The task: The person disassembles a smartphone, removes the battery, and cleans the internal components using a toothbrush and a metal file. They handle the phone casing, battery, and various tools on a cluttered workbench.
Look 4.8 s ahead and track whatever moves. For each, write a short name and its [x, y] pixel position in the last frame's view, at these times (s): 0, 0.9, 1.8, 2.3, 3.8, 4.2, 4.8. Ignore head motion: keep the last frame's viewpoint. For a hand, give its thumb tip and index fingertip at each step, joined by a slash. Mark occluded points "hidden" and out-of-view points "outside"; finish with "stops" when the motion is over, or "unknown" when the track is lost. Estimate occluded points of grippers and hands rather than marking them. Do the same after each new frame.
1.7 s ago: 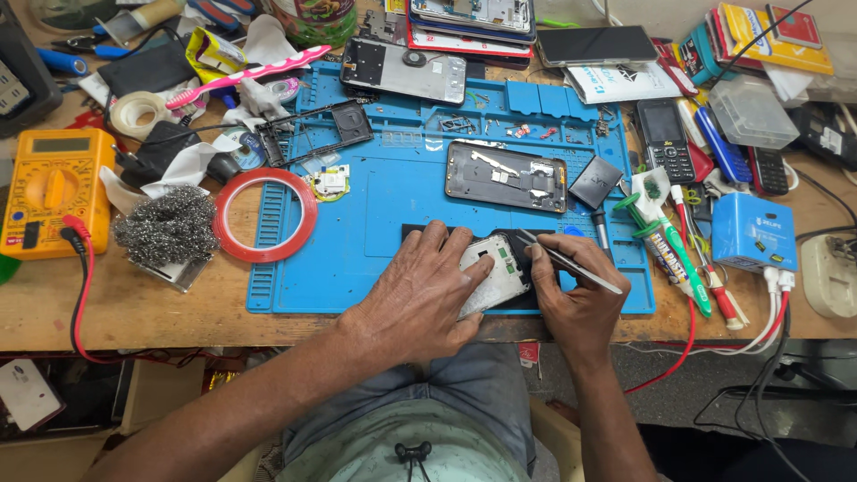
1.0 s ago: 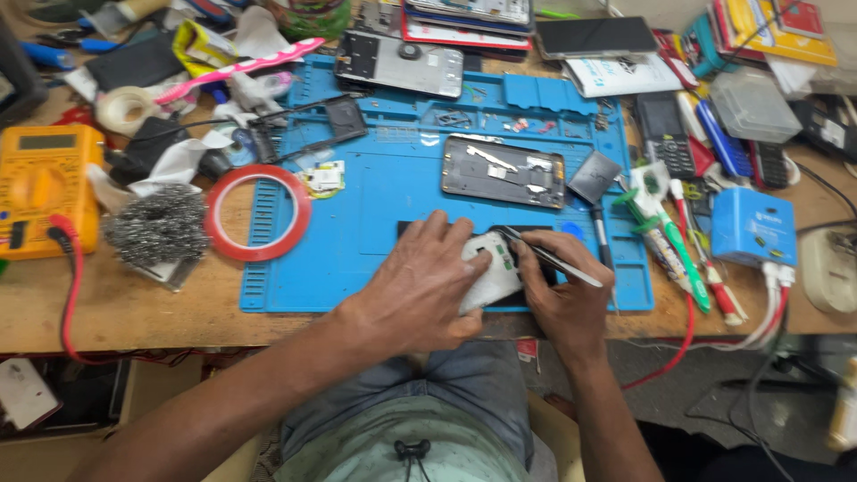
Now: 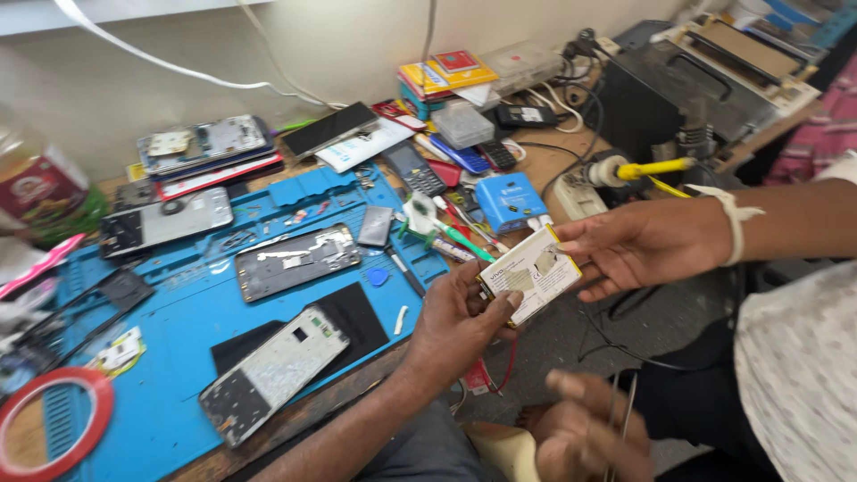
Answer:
metal tweezers: [621, 422] [401, 304] [380, 308] [362, 300] [367, 298] [381, 277] [392, 267]
white phone battery with yellow edges: [530, 274] [360, 258] [342, 252] [338, 248] [335, 252] [344, 257] [345, 256]
left hand: [519, 294]/[515, 278] [362, 289]/[364, 273] [350, 293]/[352, 270] [339, 283]/[345, 264] [329, 280]/[339, 271] stops
right hand: [585, 435]/[589, 402] [370, 277]/[368, 266] [354, 282]/[350, 269] [346, 284]/[345, 262] [345, 278]/[354, 267] [349, 265]/[359, 252] [357, 256]/[367, 245]

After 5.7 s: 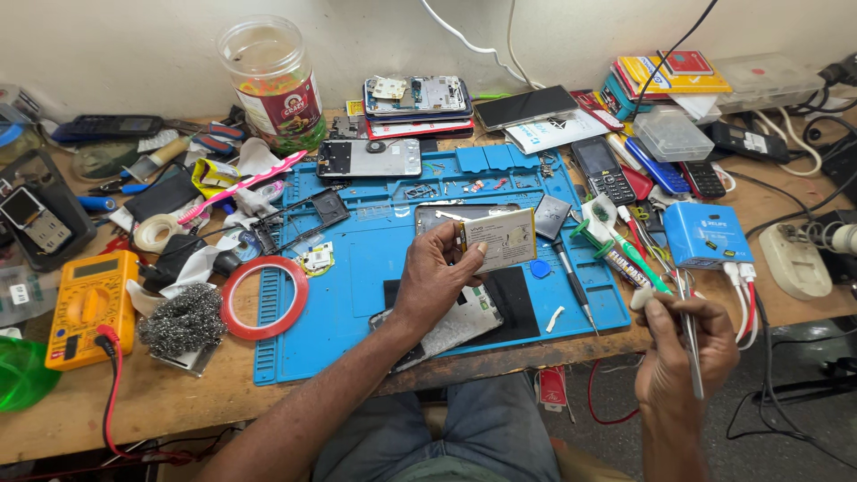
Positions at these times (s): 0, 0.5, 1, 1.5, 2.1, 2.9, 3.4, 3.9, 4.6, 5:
metal tweezers: [690, 335] [720, 372] [656, 382] [643, 363] [601, 291] [595, 297] [608, 292] [606, 301] [621, 307] [545, 338]
white phone battery with yellow edges: [498, 240] [488, 244] [492, 242] [507, 237] [530, 256] [524, 261] [444, 142] [476, 213] [481, 228] [481, 228]
small whitish sticker scrap: [643, 299] [710, 332] [649, 346] stops
left hand: [484, 245]/[486, 243] [472, 251]/[473, 245] [473, 252]/[476, 244] [489, 255]/[493, 238] [496, 250]/[505, 242] [478, 244]/[491, 246] [416, 152]/[413, 138] [456, 205]/[453, 190] [455, 272]/[447, 244] [423, 380]/[410, 310]
right hand: [656, 306]/[676, 307] [708, 347]/[717, 347] [655, 376]/[653, 374] [619, 330]/[632, 326] [565, 266]/[585, 264] [557, 271]/[576, 269] [581, 264]/[597, 260] [575, 267]/[592, 264] [648, 283]/[593, 260] [514, 316]/[514, 295]

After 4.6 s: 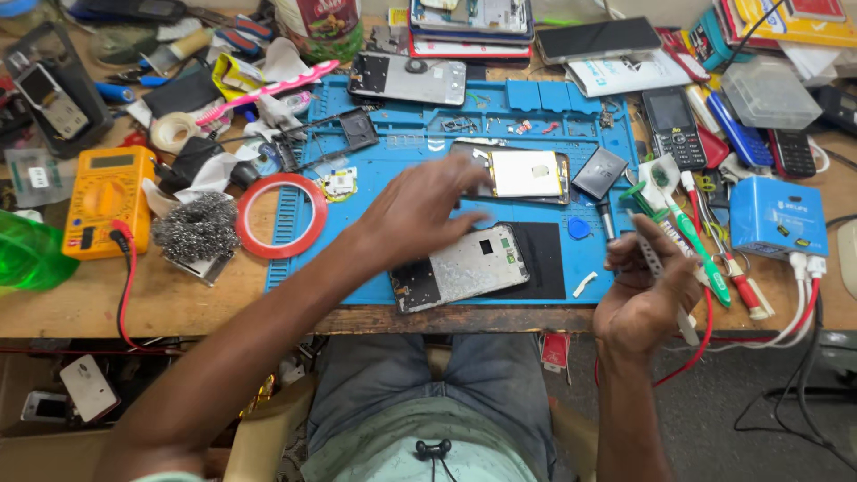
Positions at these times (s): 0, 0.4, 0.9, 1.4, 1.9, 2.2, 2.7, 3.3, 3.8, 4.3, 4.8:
metal tweezers: [662, 281] [571, 301] [525, 361] [525, 290] [523, 289] [524, 289] [523, 286] [526, 285] [533, 278] [539, 269] [544, 242]
silver phone display frame: [459, 268] [461, 269] [476, 274] [468, 279] stops
left hand: [486, 218]/[481, 187] [437, 321]/[433, 251] [449, 339]/[452, 322] [458, 345]/[441, 258] [465, 334]/[447, 251] [466, 333]/[448, 251] [464, 333]/[454, 247] stops
right hand: [700, 260]/[641, 227] [542, 273]/[546, 251] [491, 347]/[490, 331] [491, 268]/[490, 253] [489, 268]/[490, 253] [489, 269]/[489, 254] [489, 267]/[489, 252] [492, 264]/[492, 251] [493, 259]/[493, 247] [496, 254]/[497, 240] [505, 243]/[517, 232]

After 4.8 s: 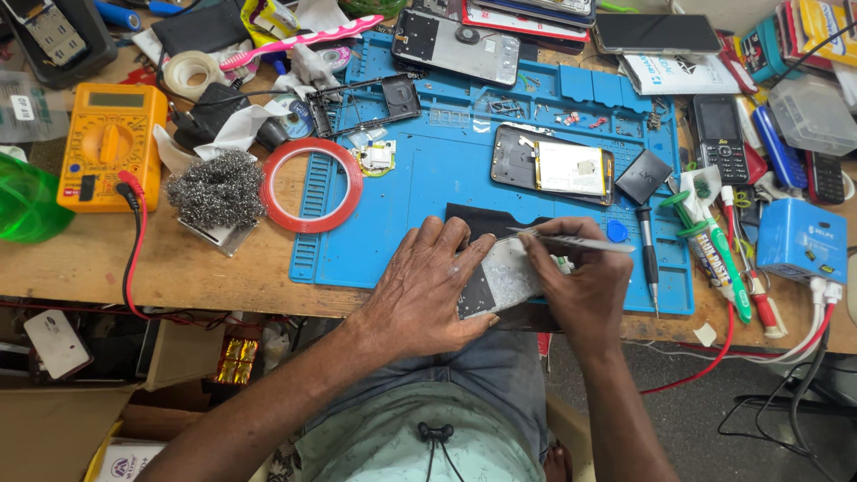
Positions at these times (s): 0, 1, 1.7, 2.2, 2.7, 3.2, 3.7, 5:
metal tweezers: [576, 241] [628, 238] hidden hidden [544, 249] [509, 253] [519, 203] [428, 236]
silver phone display frame: [506, 272] [514, 270] [498, 250] stops
rusty flat metal file: hidden hidden outside outside outside outside [355, 257] [369, 264]
left hand: [487, 322]/[486, 235] [483, 322]/[491, 237] [344, 255]/[341, 244] outside outside [14, 427]/outside [318, 362]/[307, 291] [341, 336]/[347, 275]
right hand: [534, 237]/[548, 227] [571, 229]/[587, 226] unknown

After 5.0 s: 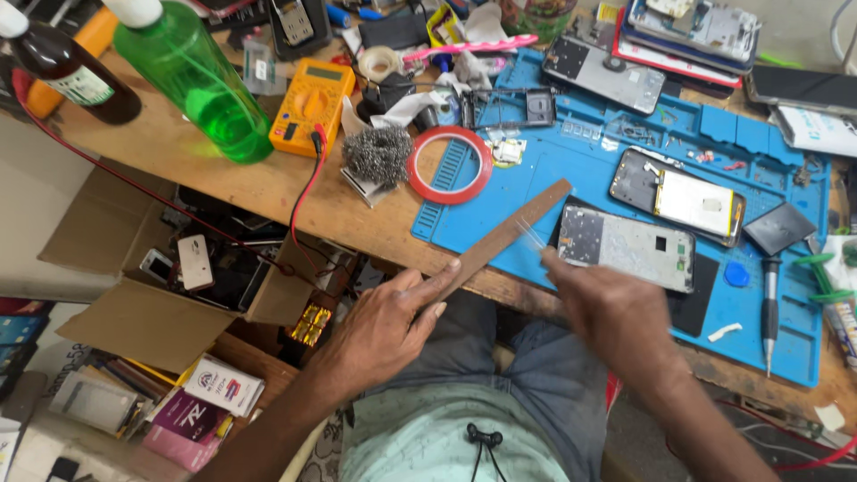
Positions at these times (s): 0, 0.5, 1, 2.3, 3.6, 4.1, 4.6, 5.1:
rusty flat metal file: [489, 246] [494, 240] [510, 216] stops
left hand: [439, 310]/[458, 258] [447, 299]/[463, 248] [456, 267]/[479, 222] [469, 267]/[485, 225] [456, 253]/[469, 233] stops
right hand: [553, 305]/[531, 285] [541, 311]/[520, 268] [571, 276]/[544, 235] [542, 295]/[523, 227] [572, 304]/[534, 243] [543, 292]/[526, 234] [554, 308]/[518, 241] [558, 309]/[527, 241]

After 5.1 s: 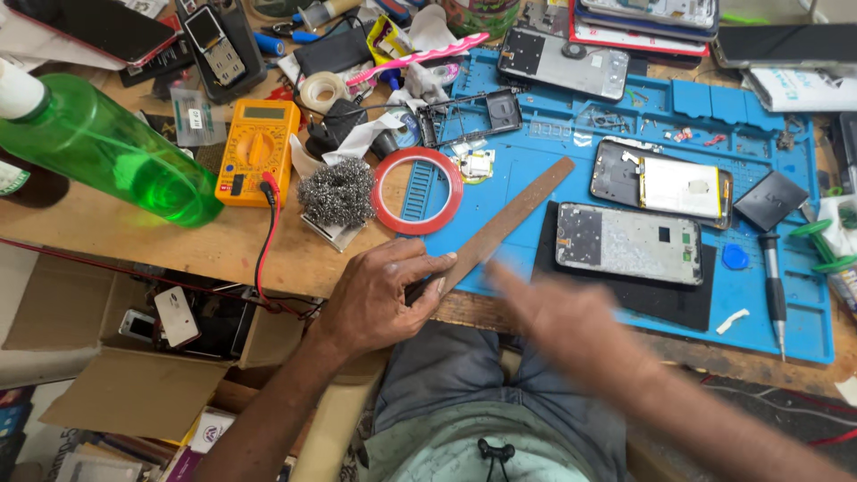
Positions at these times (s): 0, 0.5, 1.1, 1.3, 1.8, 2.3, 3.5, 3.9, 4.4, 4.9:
metal tweezers: hidden hidden hidden hidden hidden hidden [546, 265] [555, 274] [542, 265] [514, 231]
left hand: [439, 282]/[450, 258] [438, 284]/[450, 259] [438, 283]/[449, 259] [438, 284]/[449, 260] [438, 284]/[449, 259] [438, 285]/[450, 258] [500, 274]/[507, 253] [527, 264]/[525, 262] [527, 264]/[525, 263] [446, 303]/[439, 262]
right hand: [555, 314]/[513, 250] [544, 315]/[507, 249] [543, 306]/[509, 245] [537, 310]/[502, 248] [540, 316]/[512, 250] [540, 300]/[500, 243] [572, 291]/[555, 251] [577, 294]/[561, 258] [553, 302]/[549, 273] [539, 272]/[515, 245]

